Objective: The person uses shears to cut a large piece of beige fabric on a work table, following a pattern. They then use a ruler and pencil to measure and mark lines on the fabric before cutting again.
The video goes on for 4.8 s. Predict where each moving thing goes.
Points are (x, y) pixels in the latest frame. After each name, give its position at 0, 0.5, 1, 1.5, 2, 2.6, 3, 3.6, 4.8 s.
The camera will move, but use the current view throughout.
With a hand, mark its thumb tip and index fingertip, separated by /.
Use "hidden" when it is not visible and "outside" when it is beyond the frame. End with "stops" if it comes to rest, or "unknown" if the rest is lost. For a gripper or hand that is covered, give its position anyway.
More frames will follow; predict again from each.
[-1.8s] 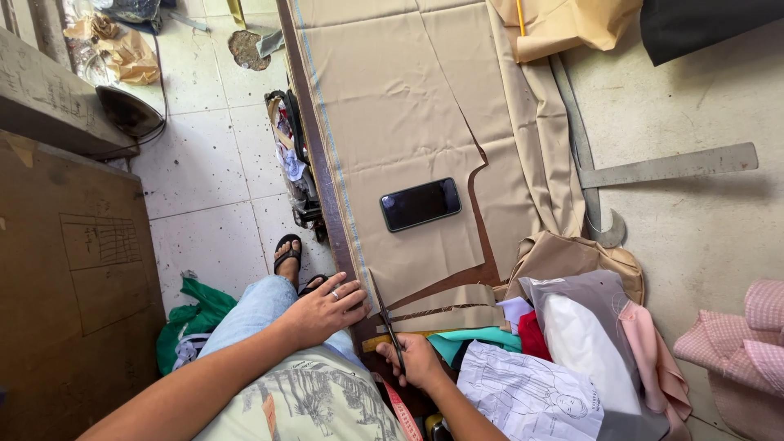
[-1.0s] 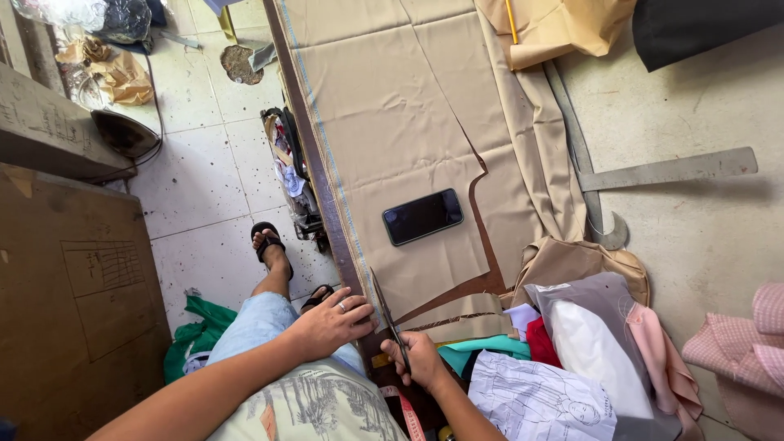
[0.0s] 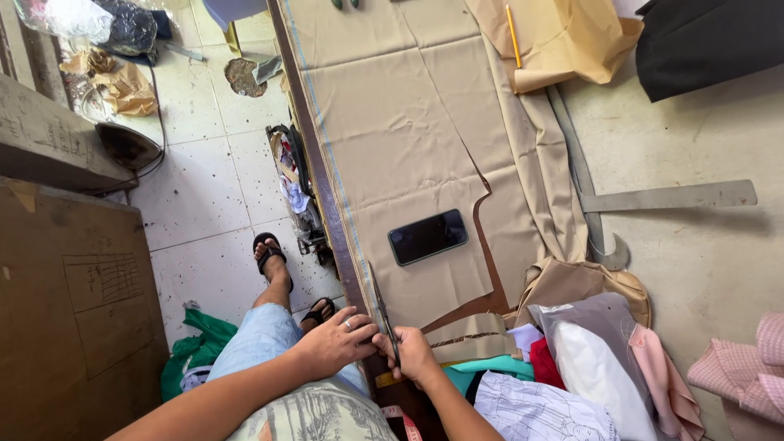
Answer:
black-handled shears: (386, 320) (380, 304) (375, 285) (368, 269) (364, 247) (355, 216) (356, 209) (353, 186) (349, 156)
left hand: (359, 347)/(373, 344) (354, 343)/(371, 343) (352, 341)/(362, 346) (349, 340)/(353, 347) (346, 334)/(362, 347) (351, 335)/(366, 350) (326, 190)/(328, 170) (345, 188)/(331, 137) (344, 187)/(333, 133)
right hand: (372, 331)/(388, 351) (367, 313)/(380, 335) (363, 296)/(373, 318) (355, 277)/(365, 301) (354, 254)/(361, 281) (344, 224)/(353, 251) (348, 217)/(357, 244) (343, 191)/(352, 220) (338, 173)/(338, 179)

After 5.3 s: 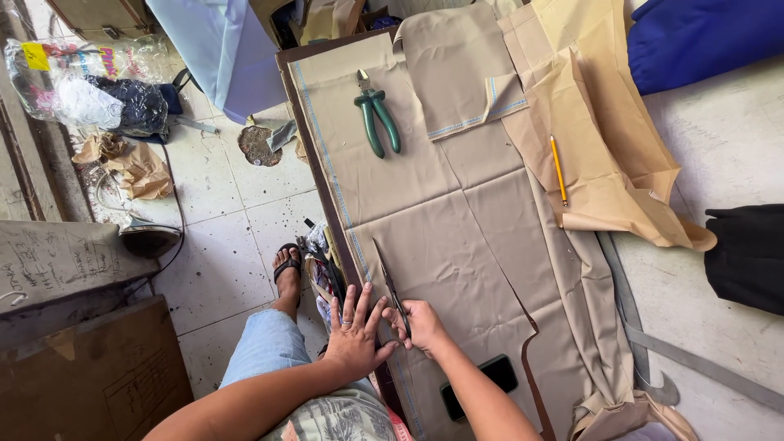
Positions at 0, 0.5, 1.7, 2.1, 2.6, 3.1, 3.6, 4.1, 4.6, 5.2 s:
black-handled shears: (393, 294) (388, 275) (374, 236) (369, 225) (367, 214) (360, 196) (354, 177) (352, 166) (347, 150) (338, 129)
left hand: (398, 345)/(385, 297) (391, 343)/(385, 294) (346, 325)/(385, 296) (340, 296)/(358, 292) (345, 181)/(319, 119) (345, 183)/(316, 116) (344, 181)/(319, 123) (334, 135)/(306, 70) (335, 143)/(304, 70) (333, 150)/(308, 77)
right hand: (381, 308)/(395, 325) (375, 289)/(387, 305) (361, 247)/(369, 265) (370, 249)/(365, 251) (355, 227)/(364, 243) (349, 213)/(359, 229) (343, 189)/(356, 210) (341, 179)/(353, 198) (335, 160)/(348, 182) (325, 136)/(338, 162)

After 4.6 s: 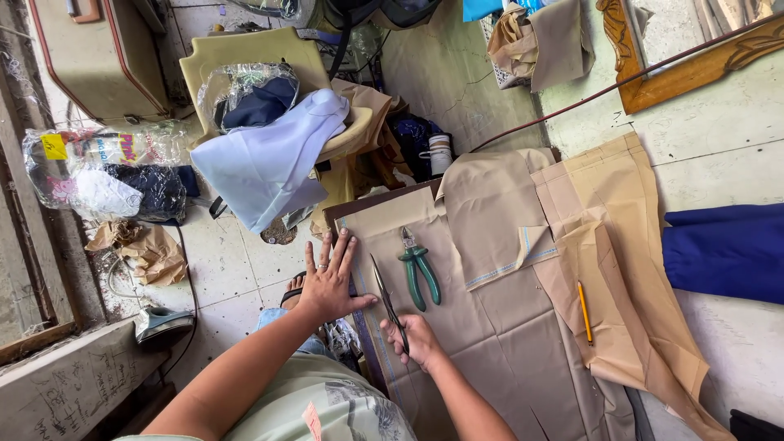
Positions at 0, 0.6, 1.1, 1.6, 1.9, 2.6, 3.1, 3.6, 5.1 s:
black-handled shears: (390, 306) (382, 286) (378, 274) (374, 263) (373, 262) outside outside outside outside
yellow pencil: (584, 312) (584, 312) (584, 312) (584, 312) (584, 312) (584, 312) (584, 312) (584, 312) (422, 428)
beige fabric strip with blue stripe: (394, 377) (394, 377) (394, 377) (394, 377) (394, 377) (371, 409) outside (617, 347) outside
left hand: (378, 299)/(353, 238) (374, 301)/(354, 236) (374, 294)/(354, 236) (371, 297)/(355, 236) (372, 300)/(354, 239) (332, 376)/(325, 347) outside (589, 338)/(580, 317) (405, 425)/(421, 415)
right hand: (380, 321)/(391, 337) (370, 296)/(381, 317) (365, 284)/(376, 306) (361, 270)/(372, 294) (359, 278)/(369, 295) outside outside outside outside

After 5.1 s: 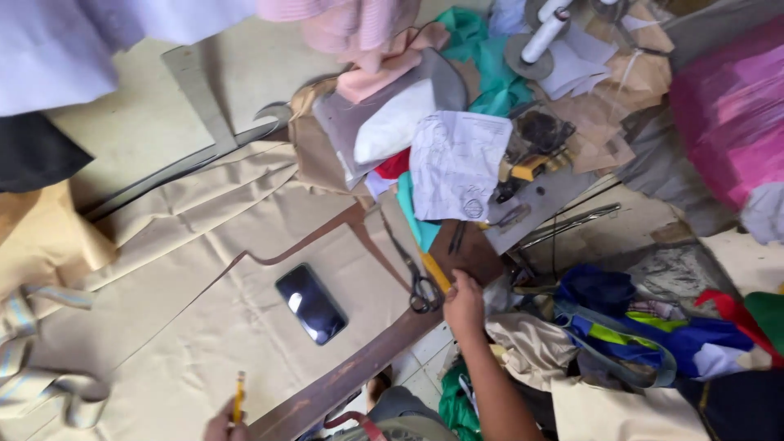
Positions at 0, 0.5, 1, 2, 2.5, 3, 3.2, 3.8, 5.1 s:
yellow pencil: (238, 402) (292, 391) (355, 379) outside outside outside (414, 430) (419, 283) (415, 271)
yellow ruler: (437, 274) (443, 258) (383, 328) (350, 335) stops
right hand: (455, 290)/(454, 270) (476, 297)/(473, 290) (379, 373)/(380, 366) outside outside outside (411, 438)/(412, 429) (398, 310)/(404, 297) (390, 297)/(397, 292)

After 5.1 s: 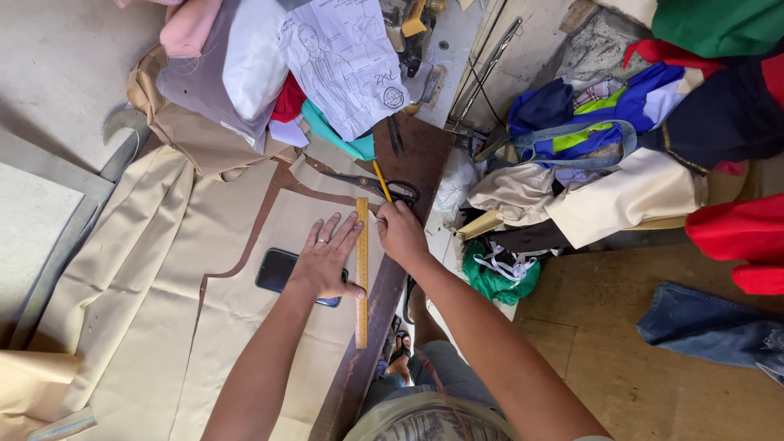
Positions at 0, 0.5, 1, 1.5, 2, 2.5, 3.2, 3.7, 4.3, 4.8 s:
yellow pencil: (383, 185) (382, 189) (363, 191) (377, 169) (396, 235) (391, 237) (419, 273) (414, 255) (410, 239) (395, 242)
yellow ruler: (361, 272) (362, 273) (361, 275) (362, 289) (362, 288) (362, 298) (375, 202) hidden hidden (371, 310)
left hand: (368, 298)/(361, 226) (368, 297)/(362, 227) (368, 301)/(376, 240) (367, 297)/(369, 241) (369, 296)/(361, 245) (369, 300)/(361, 244) (390, 234)/(384, 227) unknown
right hand: (377, 224)/(381, 215) (378, 219)/(378, 216) (373, 215)/(382, 221) (371, 201)/(368, 203) (407, 257)/(400, 236) (403, 254)/(396, 234) (409, 258)/(402, 245) unknown

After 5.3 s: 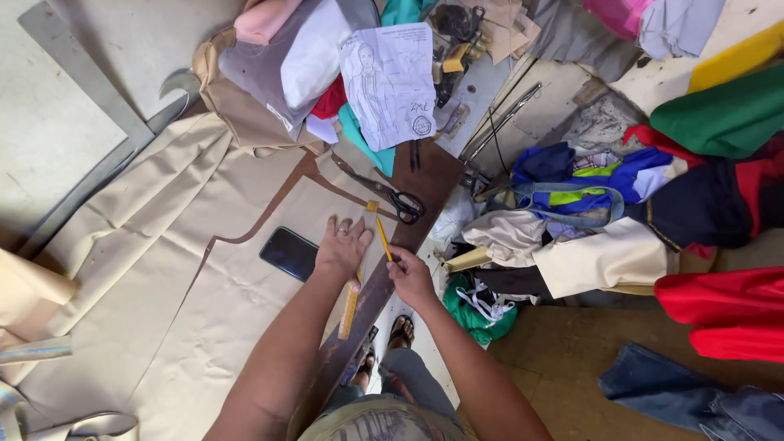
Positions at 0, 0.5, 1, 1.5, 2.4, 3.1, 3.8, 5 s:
yellow pencil: (385, 241) (380, 338) (402, 270) (396, 255) (420, 231) (372, 249) (360, 212) (297, 252)
yellow ruler: (352, 298) (352, 301) (358, 228) (358, 230) (392, 227) (349, 261) (308, 269) (356, 298)
black smartphone: (292, 254) (292, 254) (292, 254) (292, 254) (292, 254) (265, 278) (241, 322) (241, 322)
beige fabric trouser panel: (202, 349) (202, 349) (202, 349) (202, 349) (202, 349) (202, 349) (202, 349) (208, 398)
left hand: (354, 289)/(364, 238) (356, 291)/(373, 232) (349, 269)/(348, 251) (354, 262)/(348, 252) (393, 226)/(388, 236) (298, 268)/(241, 284) (317, 266)/(258, 240) (292, 281)/(263, 240)
right hand: (390, 264)/(388, 248) (397, 359)/(387, 341) (429, 295)/(414, 276) (424, 268)/(405, 252) (421, 248)/(421, 249) (379, 268)/(375, 269) (371, 221)/(375, 212) (303, 258)/(296, 238)

